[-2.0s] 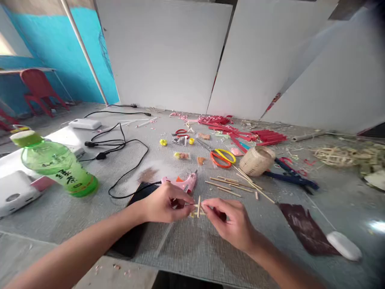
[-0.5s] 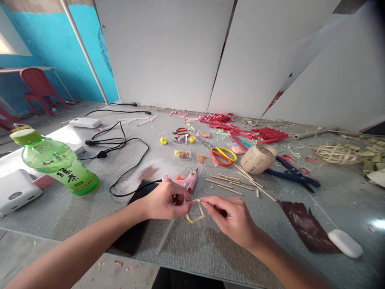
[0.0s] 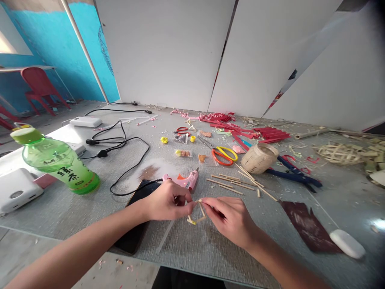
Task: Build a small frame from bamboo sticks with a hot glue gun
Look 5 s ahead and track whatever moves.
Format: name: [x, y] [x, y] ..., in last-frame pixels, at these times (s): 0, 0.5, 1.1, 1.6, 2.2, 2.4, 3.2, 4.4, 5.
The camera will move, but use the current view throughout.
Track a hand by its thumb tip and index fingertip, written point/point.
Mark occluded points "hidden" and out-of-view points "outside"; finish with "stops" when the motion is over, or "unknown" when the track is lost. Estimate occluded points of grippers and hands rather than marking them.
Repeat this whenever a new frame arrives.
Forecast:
small square bamboo frame: [196, 212] [197, 214] [193, 208] [187, 178] [195, 186] [195, 184] [201, 191] [201, 185] [194, 173]
left hand: [192, 207]/[188, 211] [194, 208]/[190, 212] [193, 200]/[188, 207] [184, 171]/[181, 179] [195, 188]/[192, 192] [194, 185]/[192, 189] [197, 195]/[192, 204] [196, 191]/[193, 202] [190, 179]/[191, 189]
right hand: [205, 205]/[200, 204] [209, 204]/[203, 204] [253, 165]/[249, 171] [208, 216]/[203, 223] [203, 197]/[199, 196] [208, 192]/[206, 184] [210, 191]/[205, 194] [203, 200]/[198, 204] unknown

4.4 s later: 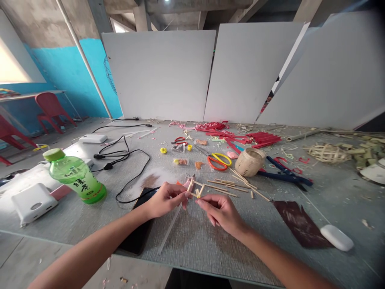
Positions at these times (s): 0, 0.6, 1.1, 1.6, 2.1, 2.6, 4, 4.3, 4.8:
small square bamboo frame: [196, 189] [188, 177] [186, 177] [190, 173] [208, 168] [208, 176] [206, 176] [210, 174] [209, 179]
left hand: [190, 193]/[190, 204] [185, 183]/[187, 193] [181, 181]/[184, 192] [182, 178]/[185, 193] [181, 179]/[180, 192] [180, 180]/[179, 191] unknown

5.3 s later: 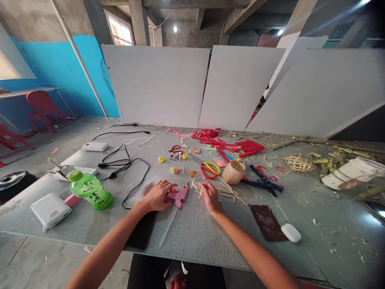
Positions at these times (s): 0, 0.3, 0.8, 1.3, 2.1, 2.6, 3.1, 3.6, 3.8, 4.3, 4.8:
pink hot glue gun: [180, 195] [180, 195] [181, 195] [160, 182] stops
left hand: [167, 202]/[178, 189] [169, 201]/[177, 192] [174, 196]/[177, 195] [156, 184]/[159, 180] [155, 185]/[157, 183] [155, 186]/[157, 183] [157, 186]/[159, 183] [151, 177]/[151, 184] [147, 180]/[153, 169] [158, 184]/[164, 183] [165, 189]/[171, 188]
right hand: [201, 186]/[200, 190] [201, 187]/[200, 192] [202, 186]/[201, 191] [204, 185]/[203, 189] [202, 186]/[201, 190] [202, 186]/[201, 190] [202, 186]/[201, 190] [202, 186]/[201, 190] [202, 186]/[201, 190] [202, 181]/[203, 180] unknown

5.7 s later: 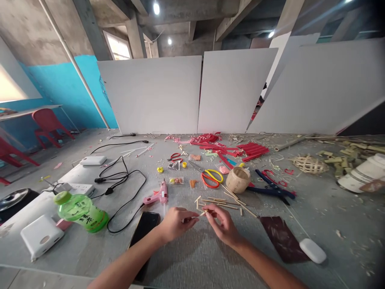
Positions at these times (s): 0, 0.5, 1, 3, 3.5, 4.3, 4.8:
small square bamboo frame: [200, 206] [198, 211] [219, 196] hidden hidden [216, 196] [202, 214]
left hand: [197, 219]/[199, 217] [196, 221]/[194, 227] [190, 212]/[190, 217] [204, 200]/[207, 197] [205, 198]/[205, 198] [189, 193]/[178, 203] [182, 206]/[176, 218]
right hand: [207, 213]/[202, 210] [202, 222]/[200, 219] [220, 203]/[218, 200] unknown

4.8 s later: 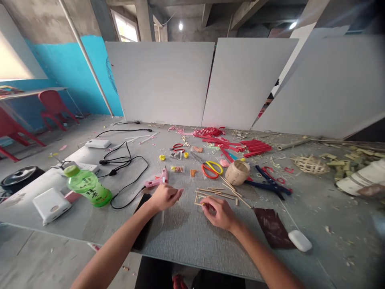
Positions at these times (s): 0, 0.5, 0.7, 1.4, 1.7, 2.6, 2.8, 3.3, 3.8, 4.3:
thin bamboo stick: hidden hidden [210, 187] [210, 187] [210, 187] [210, 187] [213, 185] [193, 180] [189, 178] [183, 182]
thin bamboo stick: hidden hidden [214, 187] [214, 187] [214, 187] [214, 187] [216, 185] [192, 189] [186, 192] [183, 183]
left hand: [181, 190]/[174, 201] [182, 191]/[177, 202] [181, 191]/[176, 201] [180, 190]/[177, 200] [180, 191]/[177, 201] [180, 190]/[177, 200] [180, 189]/[178, 199] [187, 198]/[193, 195] [189, 198]/[189, 204] [185, 189]/[185, 195]
right hand: [203, 206]/[201, 206] [223, 189]/[219, 186] [222, 193]/[218, 191] [230, 193]/[224, 189] [219, 192]/[216, 188] [218, 190]/[211, 189] [219, 185]/[214, 182] [195, 180]/[197, 177] [190, 183]/[192, 180] [187, 200]/[187, 188]

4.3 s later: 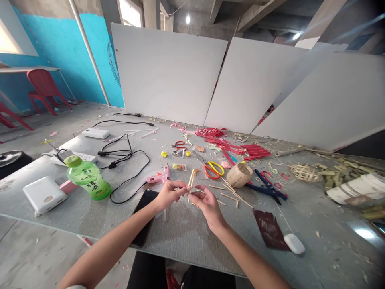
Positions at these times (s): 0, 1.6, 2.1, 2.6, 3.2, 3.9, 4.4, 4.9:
thin bamboo stick: [192, 181] [191, 192] [198, 190] [195, 203] [192, 199] [191, 201] [192, 206] [212, 245]
thin bamboo stick: [190, 182] [190, 188] [196, 189] [190, 212] [189, 202] [189, 201] [190, 206] [192, 239]
left hand: [192, 188]/[190, 194] [192, 194]/[188, 200] [195, 200]/[193, 195] [196, 198]/[197, 197] [194, 195]/[193, 192] [194, 194]/[192, 191] [198, 201]/[195, 198] [203, 231]/[202, 233]
right hand: [192, 200]/[193, 188] [221, 275]/outside [196, 193]/[193, 195] [195, 213]/[189, 209] [192, 200]/[190, 203] [190, 203]/[188, 207] [191, 206]/[189, 209] [208, 239]/[211, 248]

